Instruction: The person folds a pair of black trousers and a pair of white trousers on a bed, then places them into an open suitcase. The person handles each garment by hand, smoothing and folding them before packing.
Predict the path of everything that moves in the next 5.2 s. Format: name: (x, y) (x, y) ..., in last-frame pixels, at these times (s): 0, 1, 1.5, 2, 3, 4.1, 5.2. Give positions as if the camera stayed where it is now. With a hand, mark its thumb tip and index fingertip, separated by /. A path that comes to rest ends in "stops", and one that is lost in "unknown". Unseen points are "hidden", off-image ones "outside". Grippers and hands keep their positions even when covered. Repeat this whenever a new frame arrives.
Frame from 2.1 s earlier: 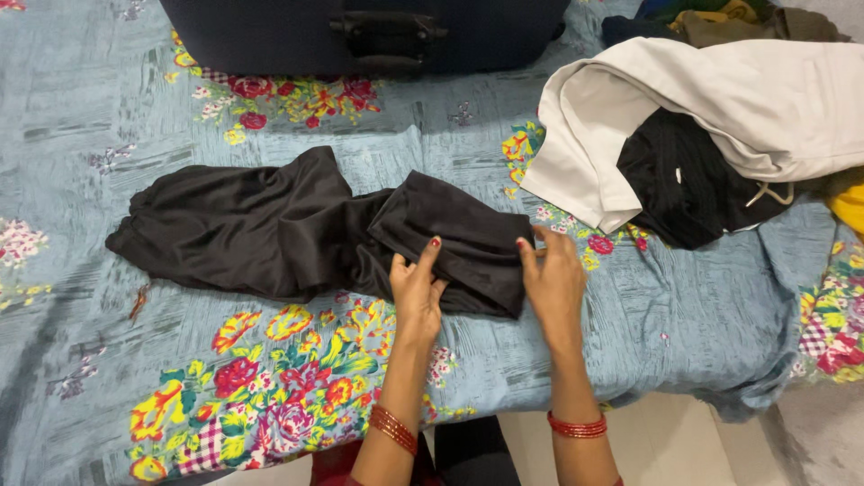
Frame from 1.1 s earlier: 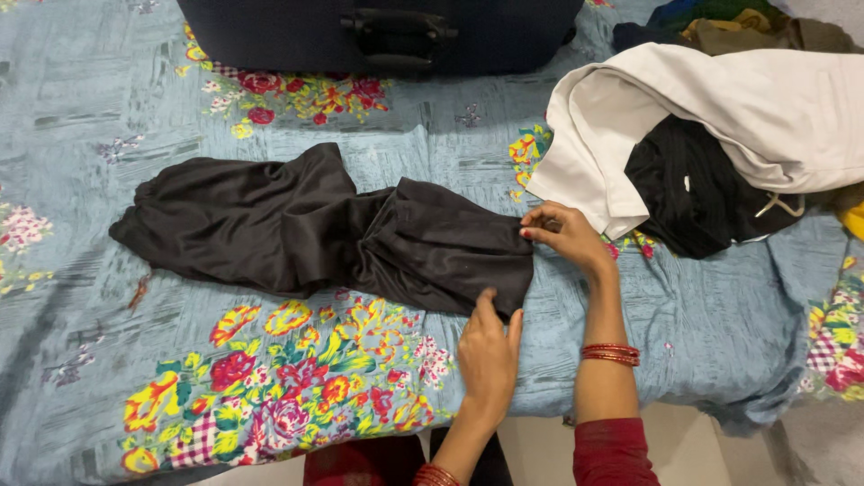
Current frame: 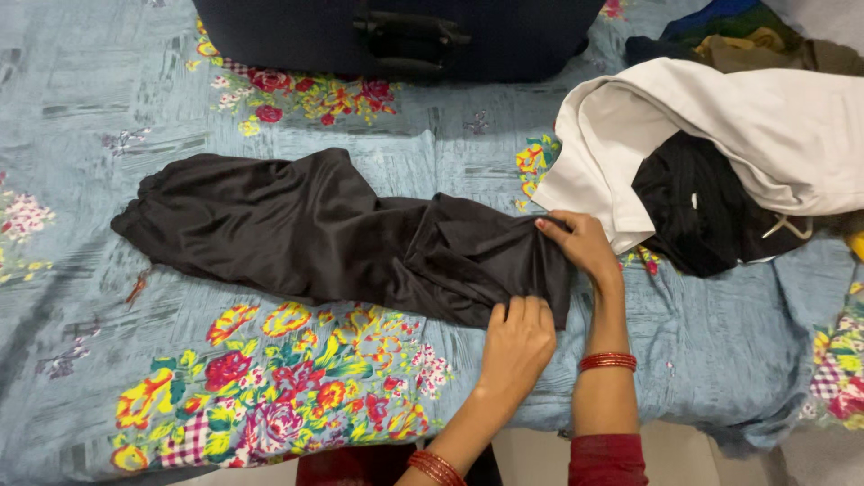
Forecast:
black trousers: (344, 240) (353, 241) (352, 243) (333, 241) (381, 256) (360, 245) (357, 246)
left hand: (545, 329)/(539, 309) (447, 288)/(420, 267) (437, 278)/(414, 266) (492, 323)/(489, 292) (517, 333)/(513, 301) (359, 255)/(343, 251) (543, 356)/(541, 338)
right hand: (533, 227)/(539, 225) (471, 208)/(467, 198) (464, 213)/(458, 202) (534, 219)/(547, 226) (576, 264)/(596, 241) (402, 214)/(398, 196) (572, 250)/(567, 245)

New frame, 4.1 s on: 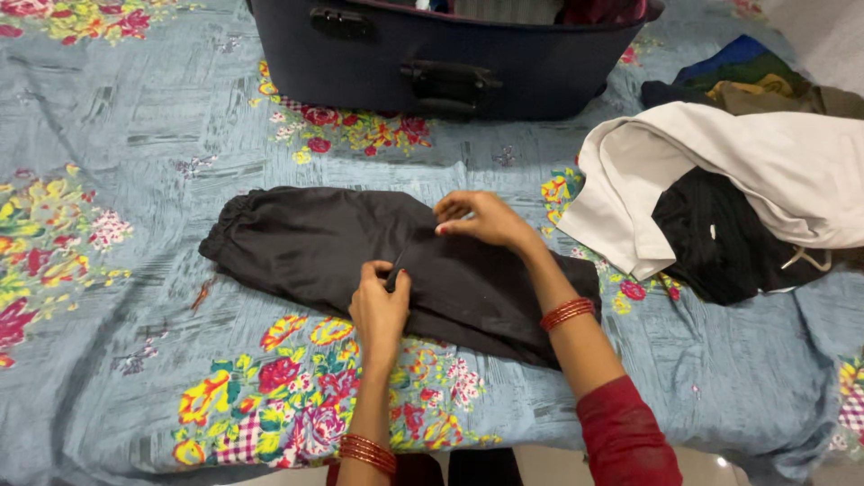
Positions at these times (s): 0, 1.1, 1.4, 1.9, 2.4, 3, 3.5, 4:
black trousers: (402, 259) (396, 261) (395, 259) (398, 261) (411, 264) (411, 262) (399, 271) (428, 263)
left hand: (403, 268)/(387, 264) (574, 367)/(571, 350) (580, 365)/(581, 348) (580, 373)/(585, 347) (484, 336)/(485, 312) (435, 293)/(421, 278) (582, 359)/(581, 325) (614, 352)/(608, 320)
right hand: (441, 231)/(437, 215) (597, 269)/(592, 264) (593, 271)/(591, 266) (594, 247)/(597, 245) (494, 239)/(493, 233) (457, 269)/(450, 245) (575, 270)/(584, 257) (616, 272)/(619, 260)

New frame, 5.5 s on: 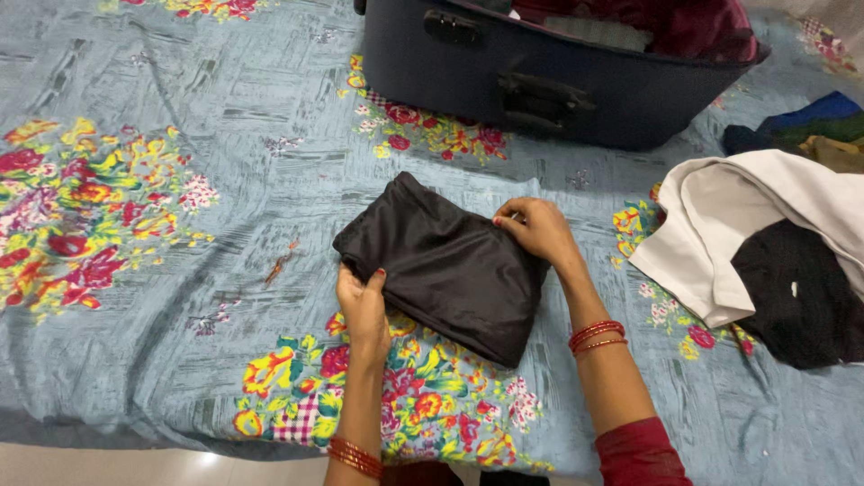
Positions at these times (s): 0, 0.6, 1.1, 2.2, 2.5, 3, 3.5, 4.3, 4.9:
black trousers: (448, 267) (430, 260) (442, 260) (445, 257) (445, 257) (443, 256) (465, 263) (481, 279) (479, 278)
left hand: (385, 270)/(360, 243) (333, 245)/(324, 235) (525, 359)/(509, 350) (532, 357)/(520, 340) (530, 355)/(519, 341) (519, 346)/(506, 316) (561, 348)/(543, 333) (486, 191)/(464, 196) (399, 233)/(377, 246)
right hand: (494, 222)/(497, 217) (405, 163)/(406, 164) (551, 218)/(546, 218) (536, 236)/(531, 234) (532, 215)/(532, 214) (542, 243)/(543, 233) (558, 249)/(554, 239) (560, 220)/(554, 225) (510, 224)/(510, 216)

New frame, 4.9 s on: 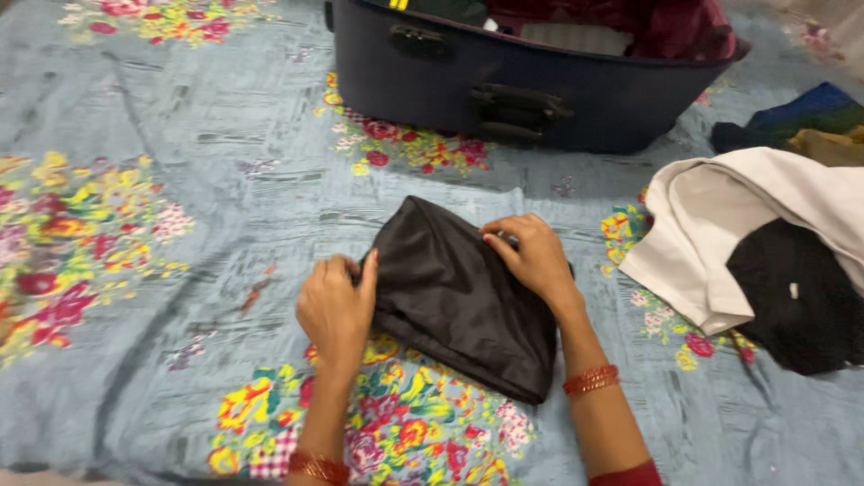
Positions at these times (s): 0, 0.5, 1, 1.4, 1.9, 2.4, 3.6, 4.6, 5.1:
black trousers: (459, 297) (453, 290) (457, 303) (456, 287) (470, 201) (446, 280) (446, 270) (441, 283) (489, 228)
left hand: (373, 257)/(352, 273) (351, 281)/(342, 284) (382, 283)/(348, 280) (375, 241)/(380, 240) (431, 232)/(440, 213) (442, 378)/(445, 348) (407, 293)/(378, 297) (415, 303)/(391, 292) (490, 194)/(459, 174)
right hand: (487, 239)/(487, 231) (419, 198)/(420, 197) (406, 211)/(414, 234) (416, 182)/(445, 218) (520, 242)/(508, 189) (507, 378)/(487, 347) (484, 282)/(516, 279) (469, 288)/(490, 274) (506, 206)/(518, 165)

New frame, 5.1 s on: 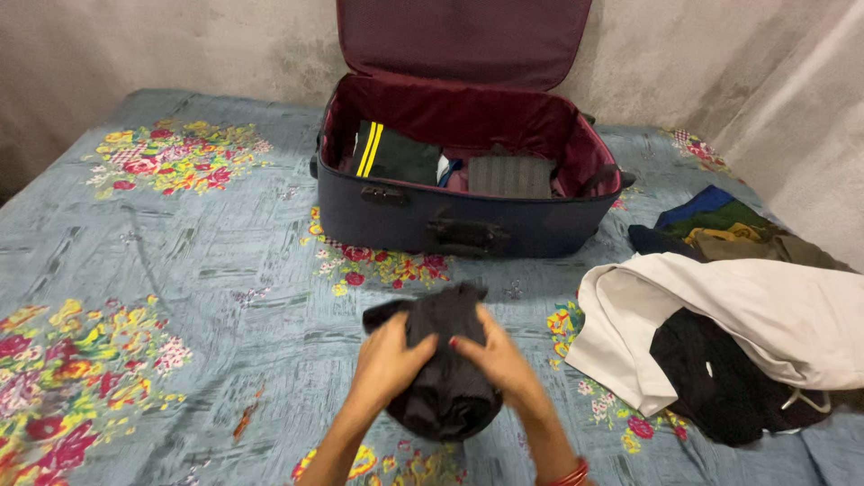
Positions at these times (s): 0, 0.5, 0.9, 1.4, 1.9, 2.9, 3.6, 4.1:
black trousers: (440, 362) (534, 141) (515, 174) (522, 191) (514, 172) stops
white trousers: (722, 300) (722, 300) (722, 300) (722, 300) (759, 320) (569, 363) (533, 366) (540, 366)
left hand: (434, 339)/(411, 318) (523, 101)/(520, 113) (495, 166)/(493, 165) (521, 167)/(524, 157) (682, 277)/(683, 255) (492, 405)/(477, 375) (469, 365)/(456, 341) (481, 367)/(478, 342)
right hand: (452, 343)/(462, 303) (566, 111)/(558, 100) (558, 192)/(562, 187) (540, 164)/(542, 147) (683, 273)/(700, 250) (502, 372)/(494, 364) (580, 358)/(604, 381) (540, 359)/(561, 337)

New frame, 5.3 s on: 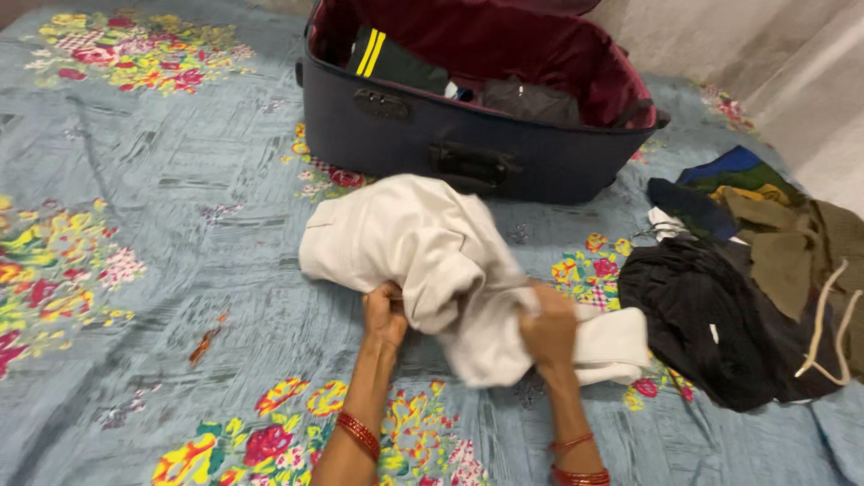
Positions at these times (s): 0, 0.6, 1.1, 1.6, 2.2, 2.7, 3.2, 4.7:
white trousers: (452, 277) (484, 279) (457, 303) (430, 325) (380, 320) (409, 326) (407, 319) (409, 319)
left hand: (402, 280)/(399, 263) (362, 290)/(369, 274) (286, 312)/(292, 296) (289, 364)/(290, 340) (363, 372)/(352, 344) (495, 397)/(475, 373) (490, 386)/(474, 368) (496, 411)/(480, 365)
right hand: (515, 305)/(522, 286) (477, 320)/(480, 302) (409, 391)/(409, 386) (421, 261)/(434, 240) (442, 348)/(444, 329) (559, 330)/(562, 322) (563, 335)/(589, 316) (514, 362)/(507, 336)

